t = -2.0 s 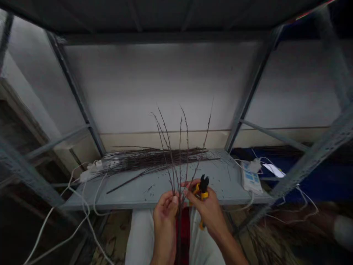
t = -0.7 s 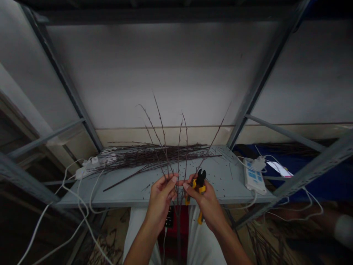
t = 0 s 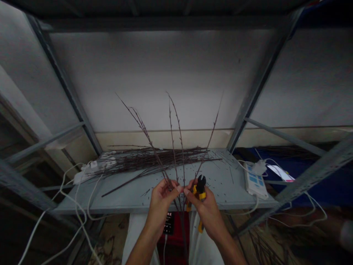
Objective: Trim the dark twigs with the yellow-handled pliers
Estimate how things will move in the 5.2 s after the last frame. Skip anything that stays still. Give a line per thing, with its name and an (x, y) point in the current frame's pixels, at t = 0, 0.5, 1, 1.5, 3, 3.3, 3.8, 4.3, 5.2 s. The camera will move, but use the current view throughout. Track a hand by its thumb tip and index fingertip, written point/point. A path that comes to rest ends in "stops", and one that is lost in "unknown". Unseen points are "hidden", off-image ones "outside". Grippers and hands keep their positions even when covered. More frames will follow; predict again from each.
yellow-handled pliers: (200, 197) (199, 198) (205, 200) (205, 202) (200, 188) (198, 190) (203, 193) (205, 201) (204, 204)
bunch of dark branching twigs: (180, 180) (179, 181) (182, 181) (179, 184) (180, 182) (178, 185) (184, 182) (185, 192) (181, 189)
left hand: (181, 188)/(177, 186) (178, 179)/(175, 180) (184, 187)/(181, 181) (180, 186)/(178, 185) (184, 193)/(181, 190) (183, 191)/(179, 189) (189, 195)/(187, 191) (181, 200)/(179, 196) (169, 186)/(168, 184)
right hand: (186, 188)/(190, 189) (186, 189)/(188, 189) (190, 191)/(193, 189) (192, 190)/(192, 193) (196, 185)/(191, 172) (195, 186)/(194, 188) (191, 183)/(189, 184) (192, 193)/(195, 194) (187, 200)/(190, 198)

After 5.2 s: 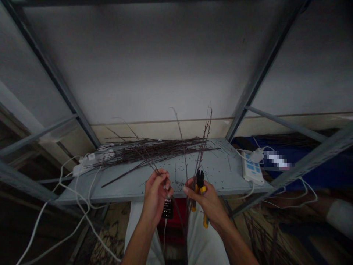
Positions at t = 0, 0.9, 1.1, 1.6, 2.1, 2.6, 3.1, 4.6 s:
yellow-handled pliers: (201, 191) (199, 195) (201, 194) (215, 177) (200, 169) (208, 164) (202, 156) (211, 144)
bunch of dark branching twigs: (179, 178) (180, 175) (182, 173) (182, 172) (180, 172) (180, 169) (181, 167) (182, 162)
left hand: (167, 175)/(165, 173) (179, 170)/(179, 170) (183, 173)/(182, 173) (186, 176)/(187, 177) (187, 177)/(188, 180) (184, 175)/(185, 177) (185, 177)/(186, 179) (191, 165)/(192, 167)
right hand: (185, 188)/(188, 186) (183, 189)/(185, 192) (185, 189)/(186, 190) (210, 176)/(210, 174) (198, 165)/(199, 167) (190, 160)/(191, 162) (185, 154)/(187, 154) (203, 147)/(202, 136)

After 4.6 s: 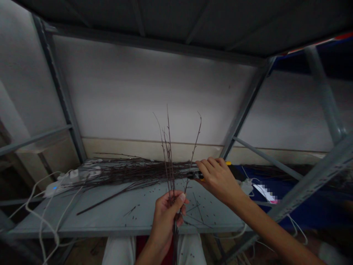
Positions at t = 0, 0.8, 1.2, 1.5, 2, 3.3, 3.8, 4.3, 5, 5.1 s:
yellow-handled pliers: (204, 174) (200, 179) (200, 181) (202, 183) (201, 182) (207, 183) (208, 184) (205, 181) (193, 176) (192, 179)
bunch of dark branching twigs: (175, 191) (178, 196) (179, 211) (176, 213) (177, 210) (180, 193) (182, 190) (181, 189) (178, 190) (176, 191)
left hand: (184, 195)/(185, 197) (182, 198)/(183, 192) (178, 232)/(170, 199) (175, 236)/(171, 211) (173, 224)/(172, 220) (177, 191)/(179, 192) (178, 184)/(179, 181) (181, 184)/(181, 180) (182, 187)/(178, 184) (181, 185)/(177, 182)
right hand: (197, 176)/(196, 164) (185, 177)/(187, 178) (187, 178)/(188, 179) (187, 179)/(189, 181) (187, 179)/(190, 180) (193, 179)/(194, 181) (193, 178)/(196, 181) (200, 178)/(196, 167) (190, 173)/(184, 168) (187, 174)/(185, 177)

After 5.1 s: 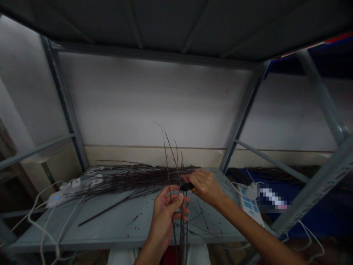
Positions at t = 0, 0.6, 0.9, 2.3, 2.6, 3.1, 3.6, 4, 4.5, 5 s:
yellow-handled pliers: (194, 185) (197, 175) (199, 165) (203, 163) (199, 172) (204, 152) (209, 143) (209, 143) (214, 144) (208, 153)
bunch of dark branching twigs: (178, 199) (176, 192) (176, 188) (179, 184) (177, 179) (180, 178) (183, 180) (180, 172) (179, 176) (175, 173)
left hand: (183, 192)/(178, 189) (183, 192)/(181, 193) (184, 193)/(180, 194) (187, 181)/(185, 179) (184, 176)/(183, 175) (189, 181)/(186, 180) (189, 185)/(188, 184) (187, 167)/(188, 168) (187, 170)/(187, 169) (182, 168)/(184, 168)
right hand: (189, 180)/(188, 183) (180, 175)/(182, 175) (182, 162)/(185, 163) (197, 165)/(195, 157) (194, 169)/(196, 170) (187, 149)/(188, 151) (192, 140)/(194, 142) (192, 145)/(194, 143) (205, 149)/(210, 144) (199, 152)/(204, 153)

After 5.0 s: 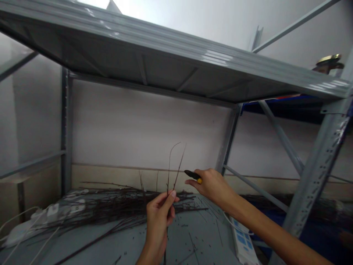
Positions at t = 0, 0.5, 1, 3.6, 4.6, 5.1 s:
yellow-handled pliers: (199, 179) (197, 172) (191, 179) hidden (208, 224) (217, 205)
bunch of dark branching twigs: (168, 199) (170, 205) (164, 208) (145, 243) (142, 242) (146, 235)
left hand: (175, 193)/(176, 194) (178, 195)/(180, 196) (169, 193)/(174, 192) (176, 219)/(183, 205) (176, 220)/(183, 206) (174, 222)/(181, 207)
right hand: (191, 178)/(195, 179) (181, 174)/(183, 172) (178, 180)/(183, 173) unknown

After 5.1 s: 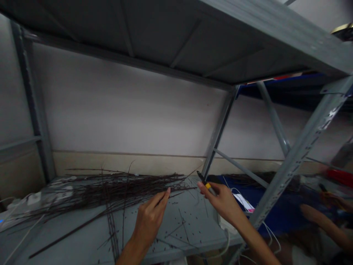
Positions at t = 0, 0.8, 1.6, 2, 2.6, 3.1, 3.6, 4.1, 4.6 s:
yellow-handled pliers: (207, 185) (206, 182) (174, 202) (147, 215) (170, 209) (178, 211) (186, 213) (197, 214) (196, 181)
bunch of dark branching twigs: (135, 217) (132, 220) (128, 213) (135, 217) (157, 204) (158, 182) (171, 194) (173, 201) (171, 207)
left hand: (164, 203)/(171, 190) (165, 205)/(173, 192) (123, 191)/(129, 185) (96, 204)/(103, 196) (135, 183)/(141, 170) (155, 158)/(159, 157) (167, 171)/(166, 173) (177, 179)/(176, 181) (182, 184)/(183, 188)
right hand: (200, 185)/(202, 195) (198, 183)/(205, 195) (163, 200)/(165, 206) (133, 216)/(137, 214) (156, 208)/(158, 207) unknown

